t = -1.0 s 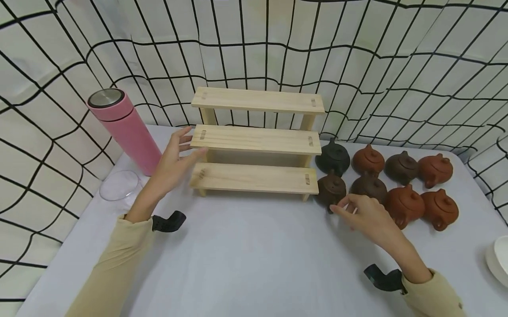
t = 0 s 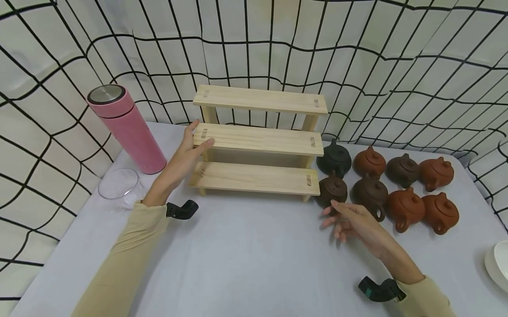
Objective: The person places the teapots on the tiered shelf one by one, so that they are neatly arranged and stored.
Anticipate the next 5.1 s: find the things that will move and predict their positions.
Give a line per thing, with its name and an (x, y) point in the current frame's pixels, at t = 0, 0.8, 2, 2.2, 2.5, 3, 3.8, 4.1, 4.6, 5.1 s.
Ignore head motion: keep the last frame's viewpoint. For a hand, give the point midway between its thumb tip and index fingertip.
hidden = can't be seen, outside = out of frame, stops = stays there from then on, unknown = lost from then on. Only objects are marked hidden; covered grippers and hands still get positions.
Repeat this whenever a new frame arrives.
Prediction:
dark brown clay teapot: (333, 191) (336, 190) (254, 102) (236, 91) (226, 79) (223, 78) (219, 79) stops
right hand: (316, 208) (325, 210) (257, 123) (237, 108) (222, 95) (215, 93) (199, 93) (215, 100) (282, 157) (379, 195)

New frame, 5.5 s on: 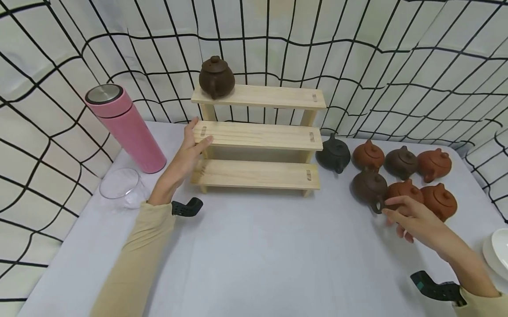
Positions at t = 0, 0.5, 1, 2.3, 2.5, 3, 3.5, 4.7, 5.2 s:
round purplish-brown clay teapot: (369, 187) (369, 187) (368, 187) (371, 184) (370, 173) (333, 118) (280, 85) (261, 81) (258, 81)
right hand: (374, 205) (356, 207) (353, 208) (356, 207) (355, 198) (322, 151) (275, 109) (254, 98) (246, 96)

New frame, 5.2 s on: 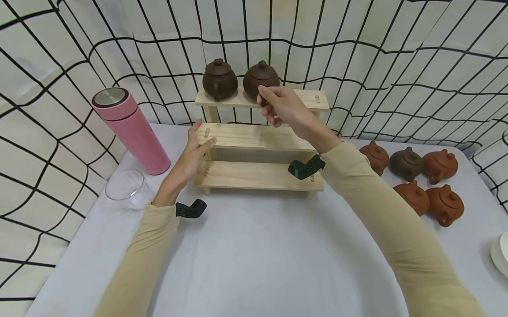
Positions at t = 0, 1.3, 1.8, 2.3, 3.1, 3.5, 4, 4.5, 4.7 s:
round red clay teapot: (412, 198) (412, 198) (412, 198) (412, 198) (410, 201) (408, 199) (383, 159) (334, 105) (324, 91)
right hand: (249, 98) (315, 165) (379, 197) (401, 220) (389, 219) (386, 217) (367, 189) (321, 132) (311, 116)

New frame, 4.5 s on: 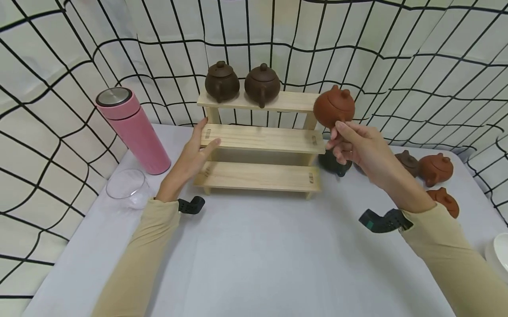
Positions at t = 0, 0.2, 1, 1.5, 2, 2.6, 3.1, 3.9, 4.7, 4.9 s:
round red clay teapot: (334, 107) (324, 94) (305, 87) (300, 89) stops
right hand: (321, 134) (311, 118) (297, 110) (292, 110) (291, 108) (296, 107) (353, 155) (439, 219) (404, 209) (406, 203)

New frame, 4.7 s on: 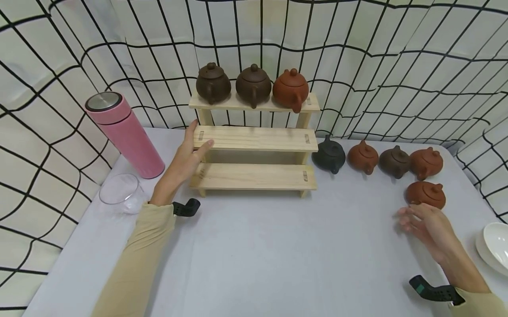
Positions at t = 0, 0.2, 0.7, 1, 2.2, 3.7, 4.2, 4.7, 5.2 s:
squat red clay teapot: (425, 195) (425, 195) (426, 195) (425, 195) (290, 160) (226, 131) (221, 130) stops
right hand: (396, 204) (398, 198) (399, 192) (401, 193) (291, 186) (223, 145) (206, 148) (201, 147) (225, 150)

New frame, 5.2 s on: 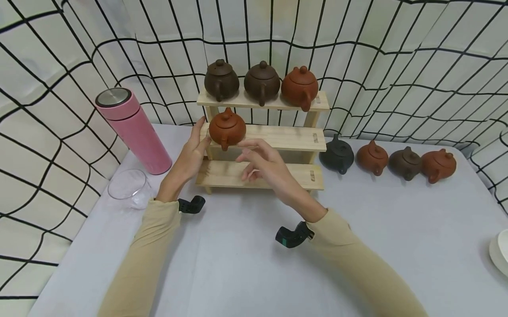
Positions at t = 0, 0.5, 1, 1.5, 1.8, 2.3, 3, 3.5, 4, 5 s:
black clay teapot: (337, 155) (337, 155) (337, 155) (337, 155) (336, 154) (336, 155) (352, 146) (359, 132) (286, 144) (270, 133)
right hand: (232, 148) (307, 155) (341, 160) (331, 169) (324, 169) (322, 168) (349, 163) (374, 162) (298, 168) (263, 152)

